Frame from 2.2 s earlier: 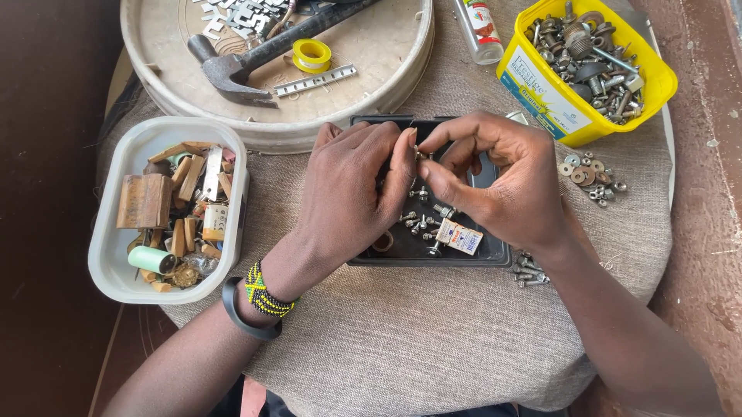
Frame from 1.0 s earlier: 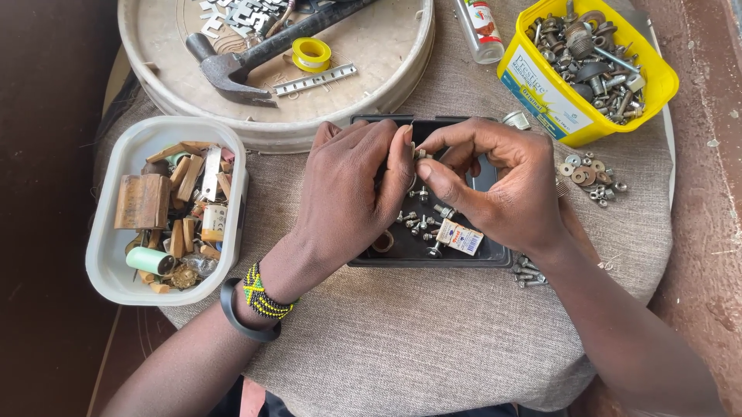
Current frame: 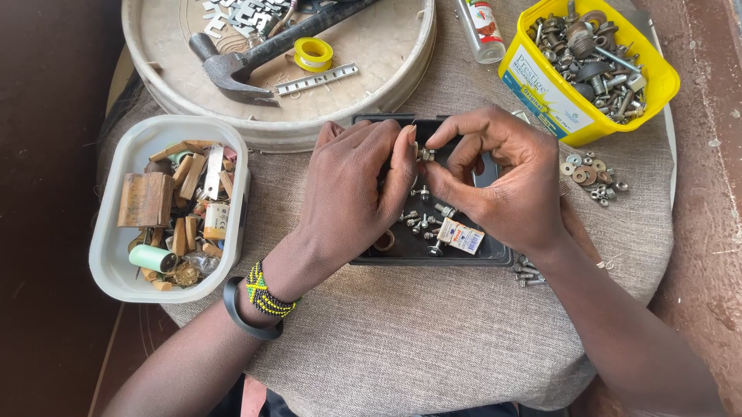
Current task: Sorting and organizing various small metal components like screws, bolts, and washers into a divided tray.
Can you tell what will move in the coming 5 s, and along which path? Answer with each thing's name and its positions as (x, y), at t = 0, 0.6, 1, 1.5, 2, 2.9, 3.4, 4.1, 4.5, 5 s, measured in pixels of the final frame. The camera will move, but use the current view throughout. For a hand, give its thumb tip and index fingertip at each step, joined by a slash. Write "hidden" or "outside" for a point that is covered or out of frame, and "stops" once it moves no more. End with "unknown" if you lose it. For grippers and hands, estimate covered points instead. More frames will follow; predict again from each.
right hand: (420, 160)/(435, 144) (419, 163)/(424, 149) (411, 173)/(429, 140) (415, 166)/(426, 138) (417, 165)/(419, 137) (417, 168)/(420, 145) (420, 159)/(425, 146) (423, 161)/(423, 149) (420, 163)/(421, 146) (417, 169)/(432, 134)

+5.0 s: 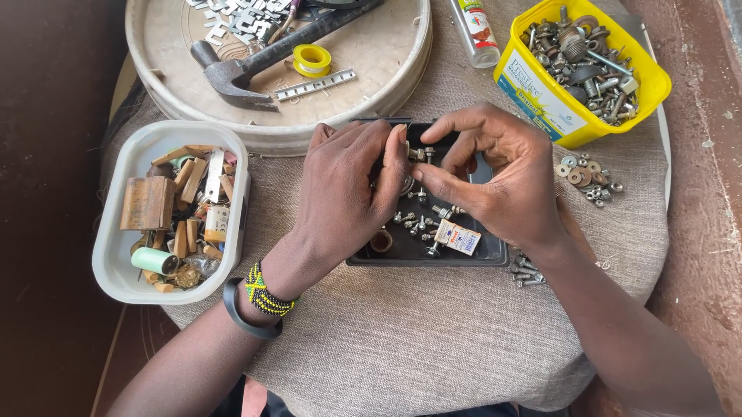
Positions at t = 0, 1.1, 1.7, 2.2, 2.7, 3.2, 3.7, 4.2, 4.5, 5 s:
right hand: (413, 170)/(426, 136) (418, 164)/(417, 153) (407, 174)/(428, 142) (411, 166)/(414, 143) (414, 167)/(419, 148) (415, 167)/(415, 151) (410, 166)/(420, 146) (419, 155)/(415, 150) (413, 167)/(410, 139) (413, 168)/(411, 147)

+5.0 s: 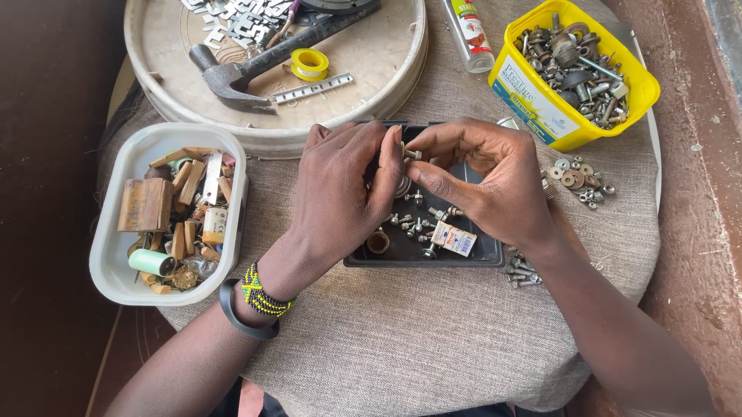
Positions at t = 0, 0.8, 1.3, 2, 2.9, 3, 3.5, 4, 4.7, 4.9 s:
small silver nut: (417, 155) (416, 154) (416, 153) (416, 154) (417, 156) (417, 155) (420, 155) (612, 130) hidden hidden
right hand: (410, 170)/(408, 150) (411, 166)/(409, 154) (413, 166)/(412, 150) (414, 164)/(410, 151) (408, 175)/(409, 145) (412, 167)/(410, 152) (411, 169)/(415, 145) (616, 128)/(626, 118) (623, 150)/(615, 141) (490, 143)/(486, 124)

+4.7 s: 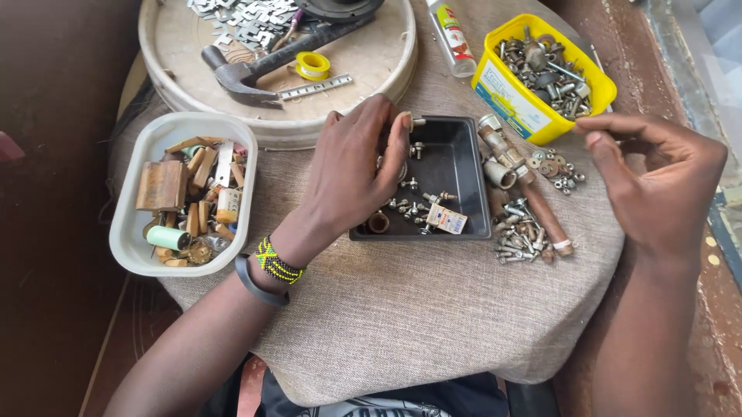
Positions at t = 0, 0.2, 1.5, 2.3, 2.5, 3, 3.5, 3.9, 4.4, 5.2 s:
short silver bolt: (417, 122) (416, 119) (427, 130) (425, 132) (425, 132) (427, 128) (422, 131) (421, 129) (421, 144) (411, 138)
flat metal washer: hidden hidden (421, 132) (420, 132) (421, 132) (431, 128) (427, 133) (431, 133) (429, 147) (421, 141)
left hand: (406, 120)/(394, 138) (402, 118)/(394, 138) (413, 126)/(406, 144) (411, 127)/(402, 147) (412, 123)/(398, 156) (420, 133)/(416, 144) (410, 121)/(401, 157) (421, 131)/(415, 126) (414, 127)/(400, 162) (404, 117)/(379, 162)
right hand: (589, 132)/(582, 124) (480, 120)/(476, 105) (422, 138)/(423, 119) (420, 142)/(422, 116) (422, 140)/(422, 110) (432, 129)/(431, 114) (426, 133)/(433, 120) (428, 139)/(435, 119) (425, 141)/(430, 140) (418, 138)/(425, 130)

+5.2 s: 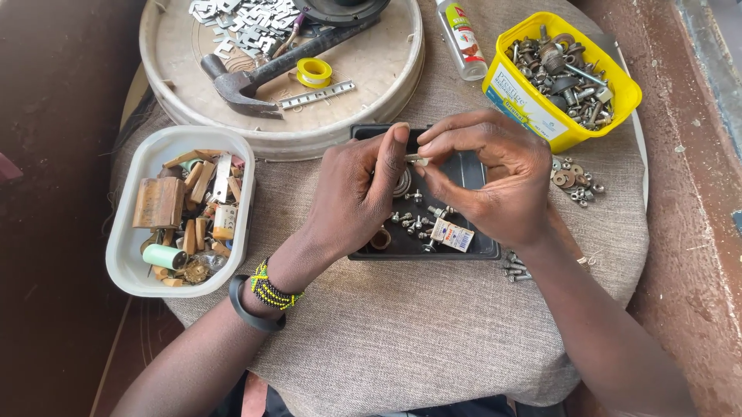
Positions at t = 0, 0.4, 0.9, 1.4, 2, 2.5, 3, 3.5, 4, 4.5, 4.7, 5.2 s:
short silver bolt: (412, 158) (411, 150) (434, 160) (442, 161) (432, 161) (433, 154) (436, 148) (470, 192) (530, 232) hidden hidden hidden
flat metal washer: (422, 161) (476, 136) (580, 169) hidden hidden hidden hidden hidden hidden hidden hidden hidden
thin metal washer: hidden hidden hidden hidden (426, 161) (453, 149) (585, 158) hidden hidden hidden hidden hidden
left hand: (403, 136)/(378, 181) (401, 133)/(377, 174) (425, 154)/(407, 174) (430, 166)/(421, 166) (415, 158)/(412, 169) (420, 152)/(416, 162) (435, 161)/(422, 151) (465, 207)/(456, 192) (456, 203)/(431, 216) (408, 137)/(398, 168) (387, 127)/(391, 152) (396, 136)/(390, 157)
right hand: (419, 157)/(426, 150) (475, 132)/(490, 132) (589, 171)/(592, 160) (521, 166)/(524, 151) (426, 172)/(434, 147) (453, 156)/(454, 136) (587, 165)/(593, 147) (542, 197)/(547, 173) (538, 245)/(541, 228) (591, 231)/(566, 215) (511, 231)/(499, 214) (434, 171)/(421, 151)

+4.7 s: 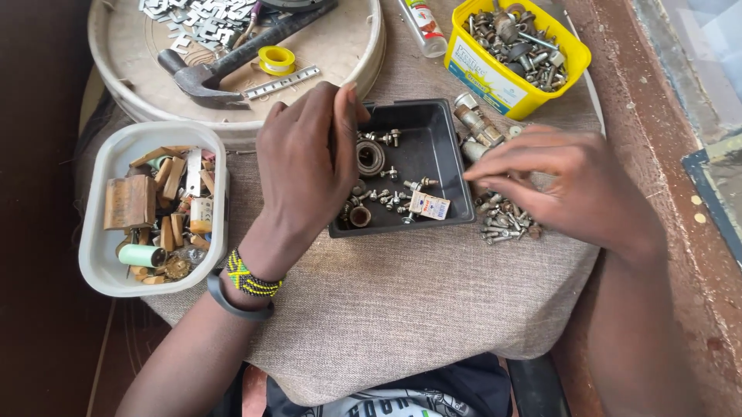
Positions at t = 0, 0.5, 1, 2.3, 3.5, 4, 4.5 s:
bolt with washers and nut: (386, 138) (386, 138) (390, 128) (389, 106) (377, 118) stops
left hand: (348, 94)/(356, 122) (359, 105)/(357, 128) (385, 120)/(377, 130) (379, 111)/(373, 107) (365, 108)/(364, 139) (366, 112)/(365, 145) (363, 109)/(358, 145)
right hand: (481, 191)/(468, 176) (405, 146)/(390, 128) (391, 147)/(383, 121) (400, 108)/(397, 98) (385, 125)/(385, 112) (383, 124)/(379, 112) (383, 122)/(379, 111)

